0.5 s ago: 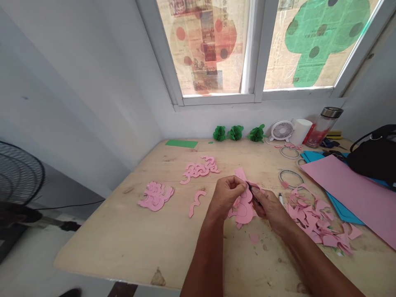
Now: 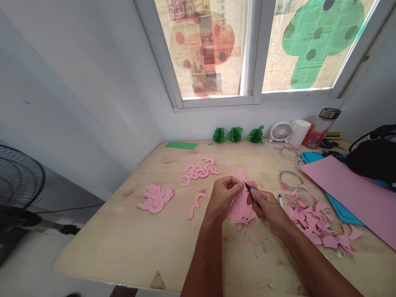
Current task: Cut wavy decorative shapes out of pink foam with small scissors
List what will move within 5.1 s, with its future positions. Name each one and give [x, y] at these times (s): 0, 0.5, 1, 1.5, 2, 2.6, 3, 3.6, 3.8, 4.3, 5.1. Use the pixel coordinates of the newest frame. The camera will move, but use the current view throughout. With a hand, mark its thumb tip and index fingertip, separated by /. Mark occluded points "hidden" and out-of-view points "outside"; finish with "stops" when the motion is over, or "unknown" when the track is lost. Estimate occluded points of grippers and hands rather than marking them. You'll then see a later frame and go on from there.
small blue-handled snips: [252, 196] [252, 196] [252, 197] [275, 189] [261, 189] [274, 183] [256, 193] stops
pink foam piece with wavy outline: [241, 202] [241, 203] [241, 204] [242, 195] [242, 193] [253, 190] [240, 177] stops
left hand: [244, 184]/[243, 189] [246, 187]/[245, 192] [247, 188]/[245, 193] [235, 177]/[234, 178] [233, 175]/[230, 176] [254, 186]/[251, 190] [242, 177]/[240, 180] [248, 178]/[245, 182] stops
right hand: [252, 189]/[249, 204] [252, 189]/[250, 204] [252, 190]/[250, 205] [279, 178]/[264, 179] [250, 191]/[254, 196] [262, 182]/[264, 187] [257, 186]/[250, 196] [257, 186]/[253, 199] [258, 185]/[254, 198] [257, 185]/[256, 200] [256, 186]/[251, 196]

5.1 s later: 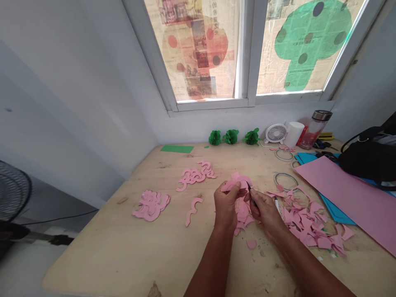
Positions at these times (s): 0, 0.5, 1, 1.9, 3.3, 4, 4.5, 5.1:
left hand: [242, 184]/[240, 186] [239, 184]/[237, 187] [241, 185]/[240, 188] [241, 184]/[240, 188] [234, 181]/[231, 189] [246, 186]/[242, 192] [246, 187]/[241, 195] [245, 187]/[240, 195]

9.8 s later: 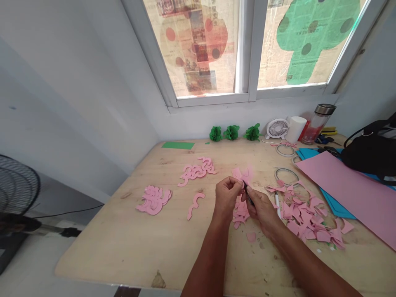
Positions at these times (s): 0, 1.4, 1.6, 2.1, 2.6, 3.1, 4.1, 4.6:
small blue-handled snips: [248, 194] [248, 193] [248, 193] [249, 193] [252, 190] [263, 186] [281, 184] [271, 182]
pink foam piece with wavy outline: [243, 177] [244, 179] [245, 179] [244, 179] [240, 181] [250, 188] [257, 181] [249, 190]
left hand: [245, 182]/[242, 188] [245, 183]/[242, 189] [245, 183]/[242, 189] [245, 183]/[242, 189] [240, 181]/[239, 186] [249, 182]/[250, 178] [246, 185]/[248, 187] [249, 195]/[245, 196]
right hand: [248, 187]/[244, 201] [248, 187]/[245, 200] [248, 187]/[245, 200] [248, 187]/[245, 201] [252, 184]/[247, 196] [266, 179]/[256, 186] [288, 175]/[274, 178] [260, 181]/[260, 184]

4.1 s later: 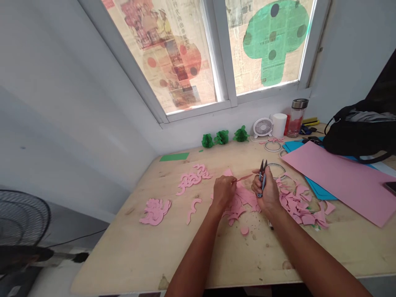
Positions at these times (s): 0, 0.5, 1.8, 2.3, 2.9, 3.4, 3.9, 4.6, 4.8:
small blue-handled snips: [262, 177] [254, 177] [248, 180] [244, 183] [237, 190] stops
pink foam piece with wavy outline: [243, 178] [235, 188] [234, 183] [230, 180] stops
left hand: [235, 183]/[239, 185] [234, 192]/[232, 194] [235, 185]/[233, 189] [228, 181]/[227, 184] stops
right hand: [266, 168]/[256, 173] [243, 178]/[245, 180] [239, 182]/[242, 184] [243, 178]/[239, 184] [234, 183]/[233, 192] stops

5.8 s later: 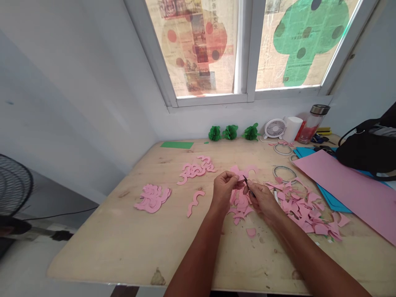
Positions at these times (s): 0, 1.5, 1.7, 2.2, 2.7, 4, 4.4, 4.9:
small blue-handled snips: [249, 187] [248, 186] [248, 186] [247, 186] [247, 187] [262, 180] [253, 183] [249, 186]
pink foam piece with wavy outline: [242, 174] [242, 176] [241, 176] [241, 177] [240, 178] [249, 183] [242, 173] [239, 171]
left hand: [240, 177]/[238, 179] [238, 179]/[237, 180] [238, 179]/[236, 180] [238, 178]/[236, 180] [238, 179]/[235, 181] [248, 184]/[245, 186] [241, 177]/[238, 179] [241, 177]/[238, 179]
right hand: [247, 181]/[246, 193] [246, 181]/[246, 195] [246, 182]/[245, 195] [245, 182]/[245, 195] [245, 183]/[246, 197] [252, 180]/[254, 185] [253, 178]/[248, 187] [248, 181]/[246, 194]

